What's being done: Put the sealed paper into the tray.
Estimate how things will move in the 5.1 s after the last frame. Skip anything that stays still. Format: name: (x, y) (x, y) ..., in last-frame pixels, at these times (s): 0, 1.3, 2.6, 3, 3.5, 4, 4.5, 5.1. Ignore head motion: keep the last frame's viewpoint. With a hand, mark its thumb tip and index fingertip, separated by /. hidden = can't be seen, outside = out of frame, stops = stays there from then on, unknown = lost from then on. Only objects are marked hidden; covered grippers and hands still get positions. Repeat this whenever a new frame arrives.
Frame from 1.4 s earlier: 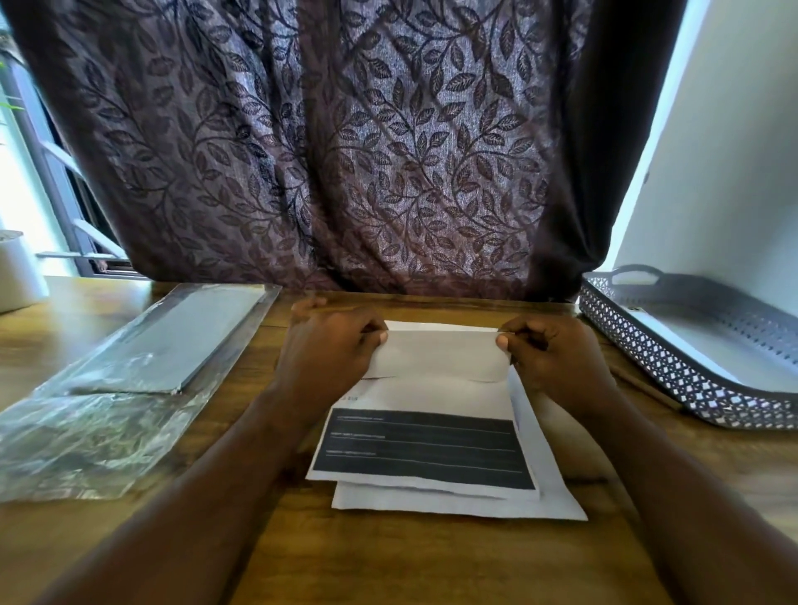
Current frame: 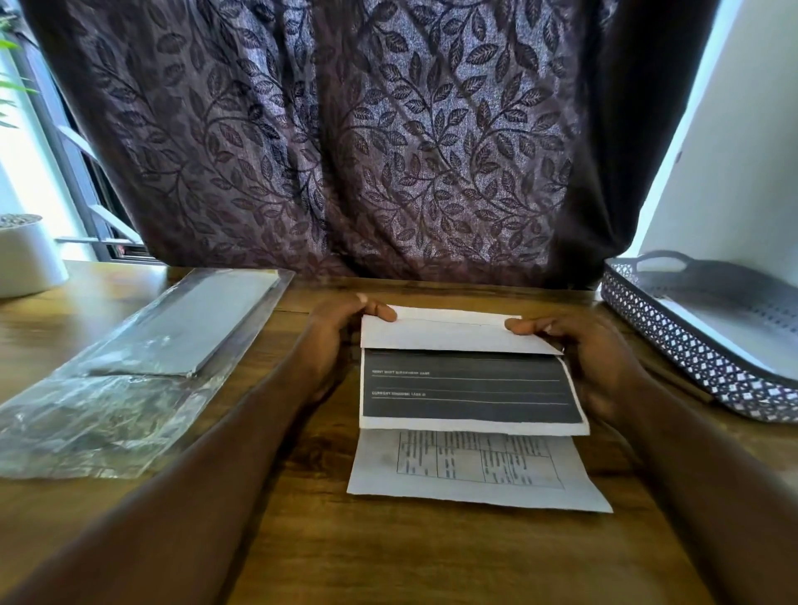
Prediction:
folded white paper with black printed band: (468, 372) (444, 391) (450, 374) (449, 352) (452, 312) (468, 313) (527, 294) (481, 298)
left hand: (372, 301)/(393, 319) (389, 327)/(394, 323) (372, 305)/(385, 309) (386, 313)/(396, 308) (368, 304)/(388, 297) (406, 315)/(411, 303) (442, 313)/(448, 295) (422, 312)/(429, 305)
right hand: (534, 338)/(513, 332) (515, 345)/(511, 353) (524, 321)/(522, 324) (542, 304)/(528, 312) (513, 321)/(509, 295) (532, 302)/(529, 296) (457, 314)/(444, 301) (560, 287)/(533, 286)

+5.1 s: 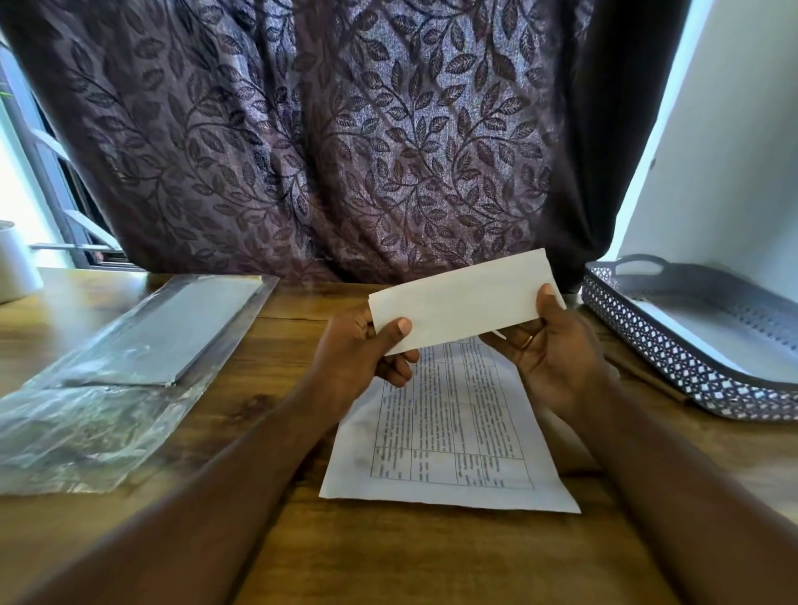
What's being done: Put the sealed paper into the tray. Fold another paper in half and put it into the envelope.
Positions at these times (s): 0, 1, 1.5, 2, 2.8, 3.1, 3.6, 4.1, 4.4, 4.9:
folded white paper with black printed band: (464, 303) (396, 290) (415, 297) (440, 346) (472, 371) stops
clear plastic bag of envelopes: (137, 372) (137, 372) (137, 372) (137, 372) (137, 372) (137, 372) (100, 361) (94, 355) (109, 343) (98, 340)
left hand: (404, 318)/(412, 311) (394, 302)/(396, 285) (325, 275)/(349, 281) (365, 316)/(363, 302) (330, 354)/(332, 341) (135, 396)/(169, 371) (38, 439)/outside (3, 444)/outside (8, 448)/outside (18, 438)/outside
right hand: (539, 291)/(513, 291) (466, 330)/(451, 321) (481, 332)/(468, 325) (509, 324)/(514, 331) (387, 353)/(385, 347) (169, 429)/(167, 408) outside (11, 449)/(49, 431) (51, 433)/(70, 373) (61, 394)/(73, 365)

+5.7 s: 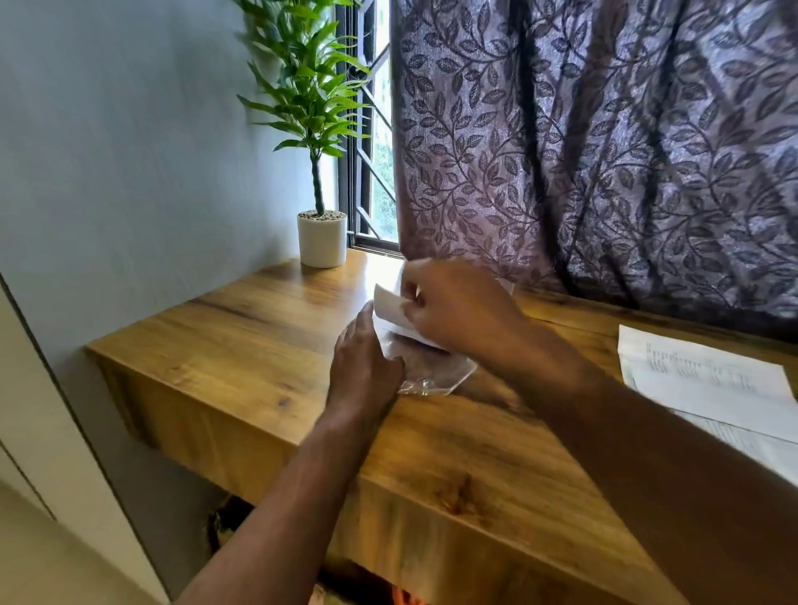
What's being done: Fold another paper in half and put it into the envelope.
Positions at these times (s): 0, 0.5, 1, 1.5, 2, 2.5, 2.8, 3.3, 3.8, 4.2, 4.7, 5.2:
white envelope with yellow strip: (401, 314) (536, 241) (735, 305) (622, 400) (660, 385) (669, 417) (669, 413) (666, 407) (670, 408) (675, 402) (702, 365) (672, 351)
clear plastic bag of envelopes: (430, 362) (447, 327) stops
left hand: (400, 357)/(377, 306) (417, 330)/(397, 292) (599, 266)/(612, 307) (671, 369)/(691, 335) (675, 332)/(664, 337) (703, 354)/(708, 353) (705, 348)/(705, 346) (692, 346)/(691, 341) (698, 347)/(701, 348) (742, 358)/(715, 334) (744, 423)/(753, 315) (689, 383)/(695, 292)
right hand: (402, 303)/(403, 298) (622, 136)/(628, 125) outside/(792, 268) (743, 331)/(757, 296) (776, 375)/(763, 343) (755, 368)/(784, 360) (779, 355)/outside (780, 354)/(757, 375) (754, 374)/(715, 383) (748, 383)/(711, 372) (782, 357)/(744, 342) outside

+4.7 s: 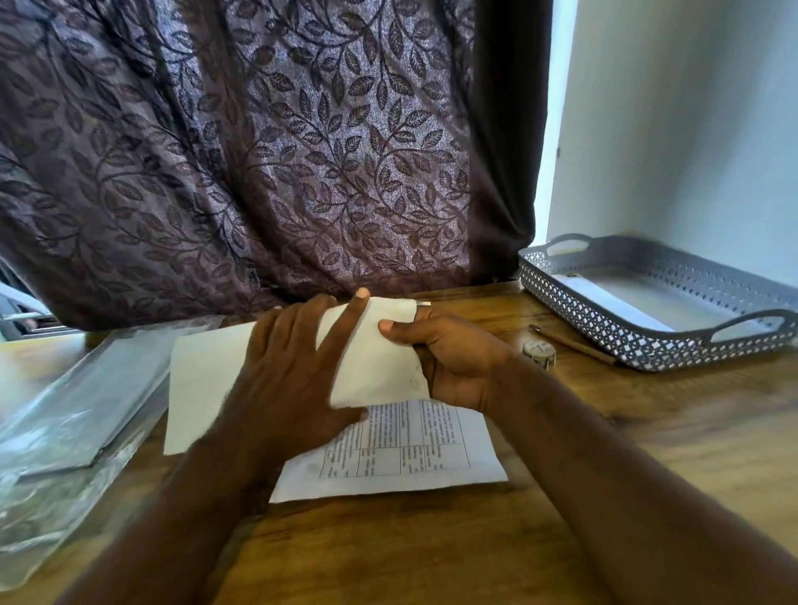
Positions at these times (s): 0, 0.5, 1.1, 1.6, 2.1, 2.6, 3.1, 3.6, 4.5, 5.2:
folded white paper with black printed band: (434, 376) (434, 376) (423, 370) (444, 269) (424, 305) (410, 307) (399, 331) hidden hidden hidden
white envelope with yellow strip: (327, 368) (307, 361) (301, 363) (285, 355) (282, 354) (294, 357) (311, 361) (317, 363) (331, 370) (338, 381)
left hand: (375, 411)/(350, 301) (334, 385)/(308, 291) (332, 395)/(298, 296) (322, 390)/(274, 292) (324, 390)/(274, 290) (337, 394)/(289, 292) (360, 397)/(317, 292) (356, 393)/(319, 295) (379, 413)/(335, 301) (308, 334)/(285, 298)
right hand: (383, 333)/(367, 325) (441, 334)/(442, 332) (438, 374)/(448, 337) (502, 274)/(504, 263) (479, 278)/(471, 284) (459, 278)/(452, 289) (405, 303)/(397, 326) (371, 341)/(369, 353) (392, 318)/(416, 310) (418, 327)/(432, 314)

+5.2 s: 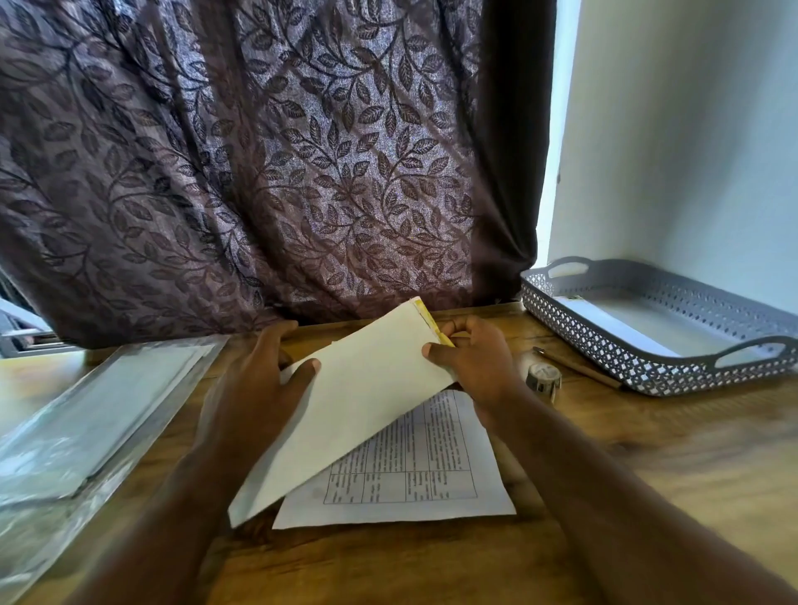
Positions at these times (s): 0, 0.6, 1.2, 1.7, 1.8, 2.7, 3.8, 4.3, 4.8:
white envelope with yellow strip: (345, 404) (374, 475) (387, 477) (375, 488) (381, 484) (390, 481) (363, 474) (386, 440) (407, 406)
left hand: (315, 356)/(293, 320) (378, 390)/(374, 366) (395, 371)/(392, 372) (378, 374)/(378, 369) (383, 377)/(385, 369) (388, 381)/(389, 370) (373, 372)/(379, 374) unknown
right hand: (425, 350)/(439, 337) (415, 346)/(415, 355) (413, 374)/(408, 368) (401, 379)/(398, 376) (400, 367)/(398, 377) (392, 371)/(398, 382) (429, 374)/(418, 371) (404, 341)/(382, 340) (431, 341)/(424, 343)

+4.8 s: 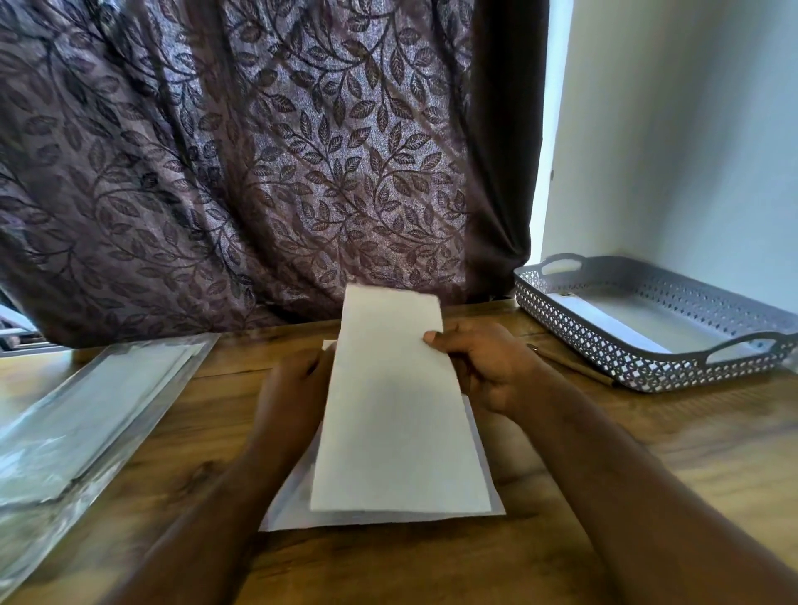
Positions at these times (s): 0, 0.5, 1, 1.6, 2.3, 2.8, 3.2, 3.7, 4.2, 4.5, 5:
white envelope with yellow strip: (397, 405) (397, 451) (400, 469) stops
small patterned tape roll: (537, 376) (537, 376) (537, 376) (535, 380) (441, 380) (438, 383) (430, 383) (430, 389) (425, 393) (421, 401) (422, 400)
left hand: (332, 349)/(328, 385) (339, 402)/(338, 377) (332, 392)/(329, 355) (342, 396)/(348, 365) (403, 377)/(412, 352) (427, 396)/(428, 360) (426, 394)/(425, 361) (423, 391)/(425, 364) (408, 380)/(421, 366) (404, 382)/(418, 375) (395, 378)/(409, 382)
right hand: (424, 339)/(417, 341) (417, 380)/(433, 363) (436, 359)/(426, 345) (539, 391)/(532, 375) (450, 392)/(448, 388) (447, 391)/(451, 390) (435, 397)/(442, 394) (432, 402)/(433, 399) (435, 408)/(429, 390) (433, 417)/(429, 389) (429, 422)/(420, 379)

